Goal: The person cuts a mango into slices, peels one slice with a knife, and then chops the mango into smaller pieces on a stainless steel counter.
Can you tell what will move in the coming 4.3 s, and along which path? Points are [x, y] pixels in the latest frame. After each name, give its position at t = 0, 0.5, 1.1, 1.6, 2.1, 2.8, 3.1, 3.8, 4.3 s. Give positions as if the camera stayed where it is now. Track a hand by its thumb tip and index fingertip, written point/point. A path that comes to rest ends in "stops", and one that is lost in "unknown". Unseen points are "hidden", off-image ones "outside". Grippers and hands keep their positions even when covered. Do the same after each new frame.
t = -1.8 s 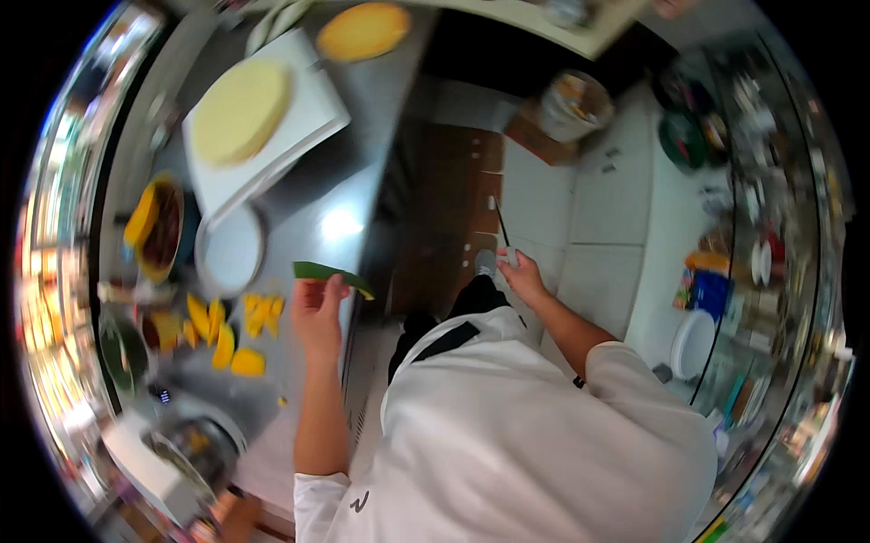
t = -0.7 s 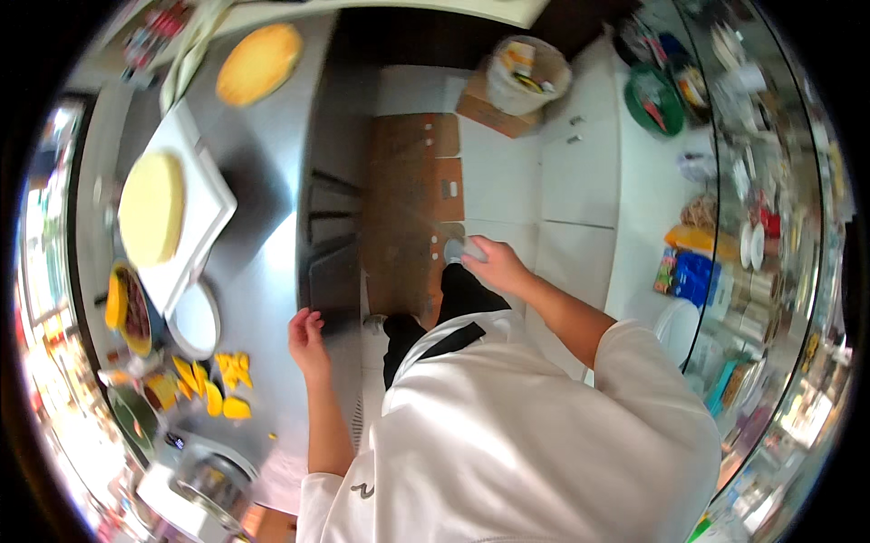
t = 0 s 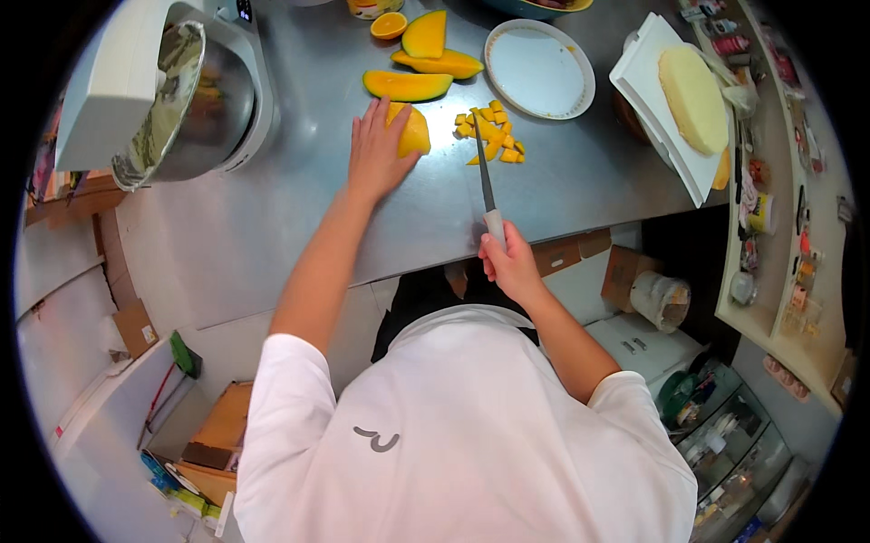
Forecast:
knife with white handle: [487, 187] [454, 194] [465, 204] [438, 176] [465, 220] [436, 186] [478, 222] [426, 176] [420, 168]
peeled mango piece: [408, 130] [428, 157] [417, 152] [419, 151] stops
left hand: [411, 149]/[407, 112] [421, 184]/[423, 150] [421, 182]/[424, 155] [415, 173]/[418, 154] [407, 171]/[409, 155] [403, 159]/[408, 148] [393, 151]/[391, 137] [388, 146]/[385, 136] [396, 146]/[390, 139]
right hand: [484, 239]/[483, 222] [467, 232]/[466, 188] [482, 250]/[476, 208] [454, 223]/[448, 178] [478, 270]/[474, 221] [458, 241]/[448, 194] [495, 276]/[485, 229] [445, 228]/[434, 179] [444, 220]/[430, 174]

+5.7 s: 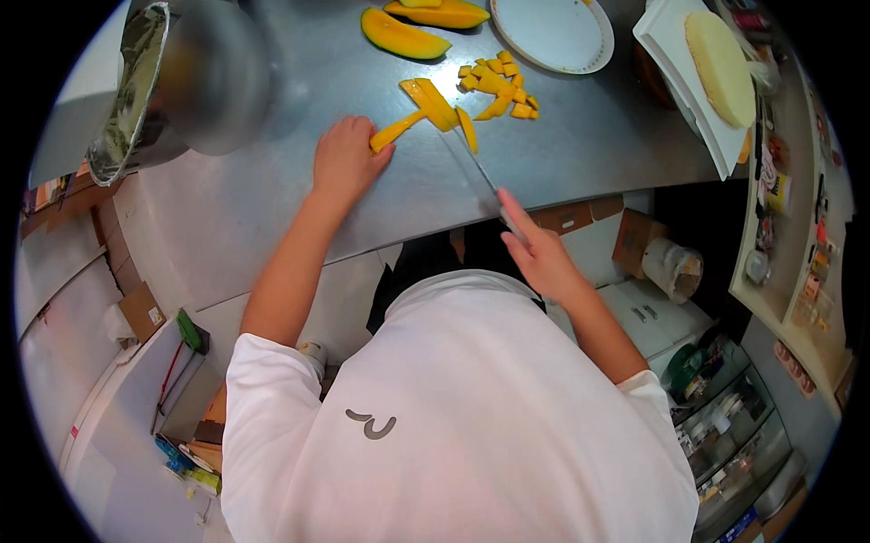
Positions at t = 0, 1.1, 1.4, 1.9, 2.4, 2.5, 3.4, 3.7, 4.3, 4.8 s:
knife with white handle: [491, 185] [428, 175] [417, 170] [418, 175] [446, 169] [433, 166] [394, 179] [409, 194] [519, 170] [428, 196]
peeled mango piece: [431, 103] [431, 103] [431, 103] [431, 103] [431, 103] [431, 103] [431, 103] [431, 103] [431, 103] [394, 90]
thin mango strip: [397, 130] [401, 131] [397, 130] [399, 128] [411, 116] [410, 118] [410, 118] [410, 118] hidden hidden
left hand: [386, 148]/[371, 135] [389, 147]/[374, 139] [390, 145]/[377, 138] [387, 145]/[378, 137] [375, 150]/[365, 139] [367, 167]/[359, 154] [367, 159]/[357, 151] [367, 158]/[358, 149] [411, 118]/[415, 96] [372, 99]/[380, 81]
right hand: [507, 238]/[501, 190] [451, 231]/[443, 179] [442, 230]/[432, 176] [444, 240]/[434, 185] [461, 234]/[458, 181] [452, 227]/[448, 173] [426, 239]/[409, 186] [441, 243]/[424, 194] [512, 223]/[526, 176] [464, 252]/[444, 204]

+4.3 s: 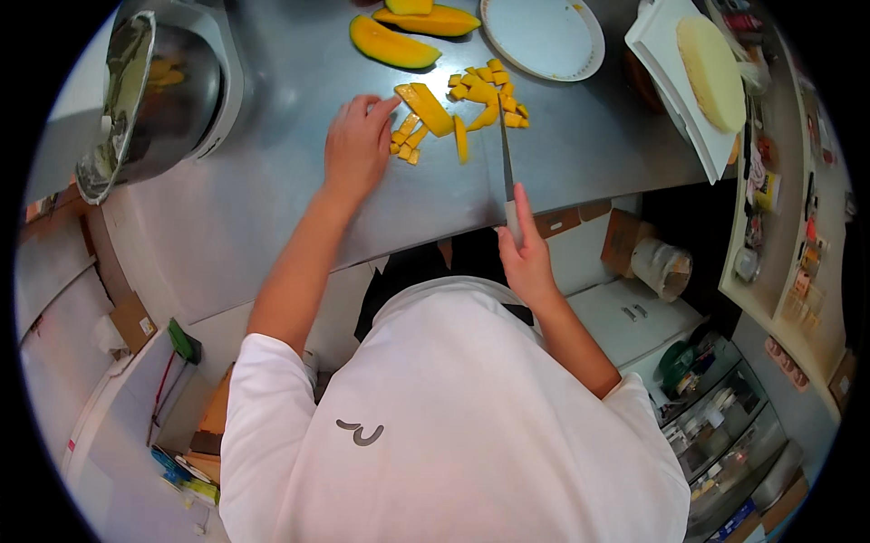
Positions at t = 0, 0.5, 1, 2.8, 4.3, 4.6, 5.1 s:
knife with white handle: [508, 179] [417, 207] [465, 172] [420, 173] [478, 186] [524, 186] [529, 182]
peeled mango piece: [426, 109] [381, 100] [377, 126] [402, 129] [421, 112] stops
left hand: [399, 129]/[403, 106] [359, 109]/[367, 91] [369, 145]/[362, 120] [393, 152]/[380, 130] [407, 133]/[404, 117] [466, 144]/[474, 137] [469, 154]/[477, 148]
right hand: [502, 232]/[515, 185] [455, 262]/[434, 215] [473, 222]/[473, 171] [441, 241]/[434, 184] [475, 242]/[487, 189] [511, 238]/[531, 193] [520, 231]/[539, 187]

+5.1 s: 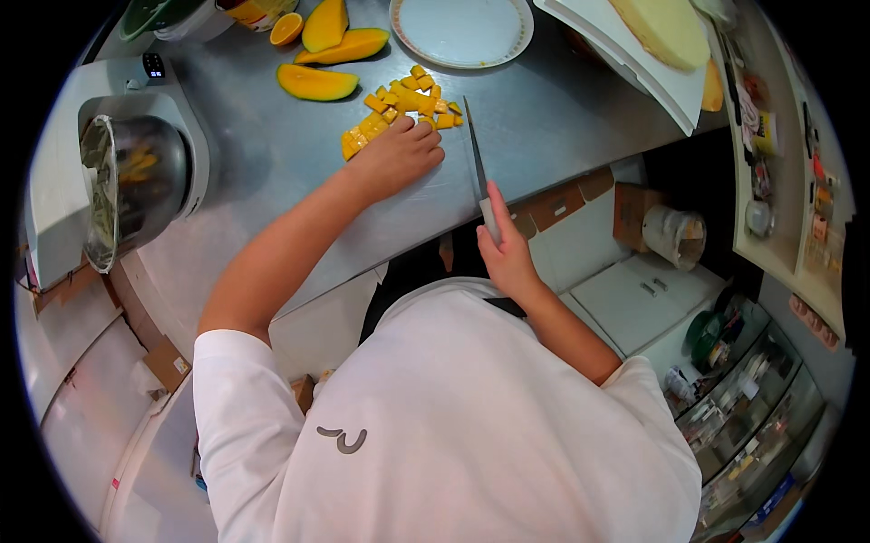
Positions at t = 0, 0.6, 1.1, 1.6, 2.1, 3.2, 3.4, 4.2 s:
knife with white handle: [481, 179] [485, 177] [444, 192] [408, 178] [399, 187] [399, 199] [372, 193] [377, 190]
peeled mango piece: [362, 134] [362, 134] [362, 134] [376, 135] [384, 129] hidden hidden hidden
thin mango strip: hidden hidden [328, 186] [324, 166] [329, 167] [338, 163] [342, 163] [349, 158]
left hand: [418, 164]/[425, 156] [441, 152]/[442, 142] [329, 197]/[324, 180] [324, 176]/[318, 162] [330, 179]/[322, 171] [348, 171]/[337, 165] [349, 169]/[338, 165] [352, 166]/[347, 164]
right hand: [482, 230]/[492, 182] [485, 229]/[499, 184] [461, 246]/[455, 196] [419, 231]/[418, 179] [413, 239]/[408, 189] [423, 252]/[411, 202] [403, 243]/[385, 192] [404, 240]/[389, 190]

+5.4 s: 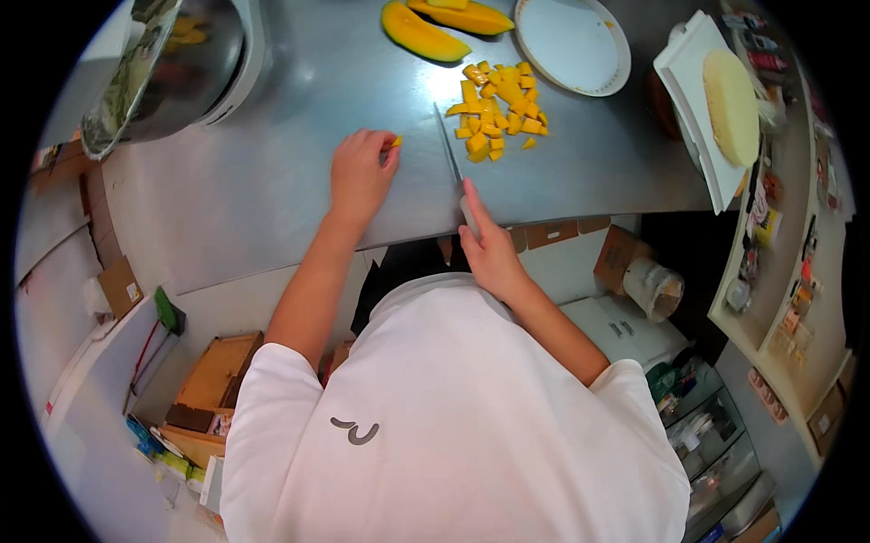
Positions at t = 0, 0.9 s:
knife with white handle: [455, 172] [526, 136]
left hand: [395, 150]/[391, 143] [495, 95]/[500, 72]
right hand: [465, 227]/[470, 176] [533, 187]/[536, 142]

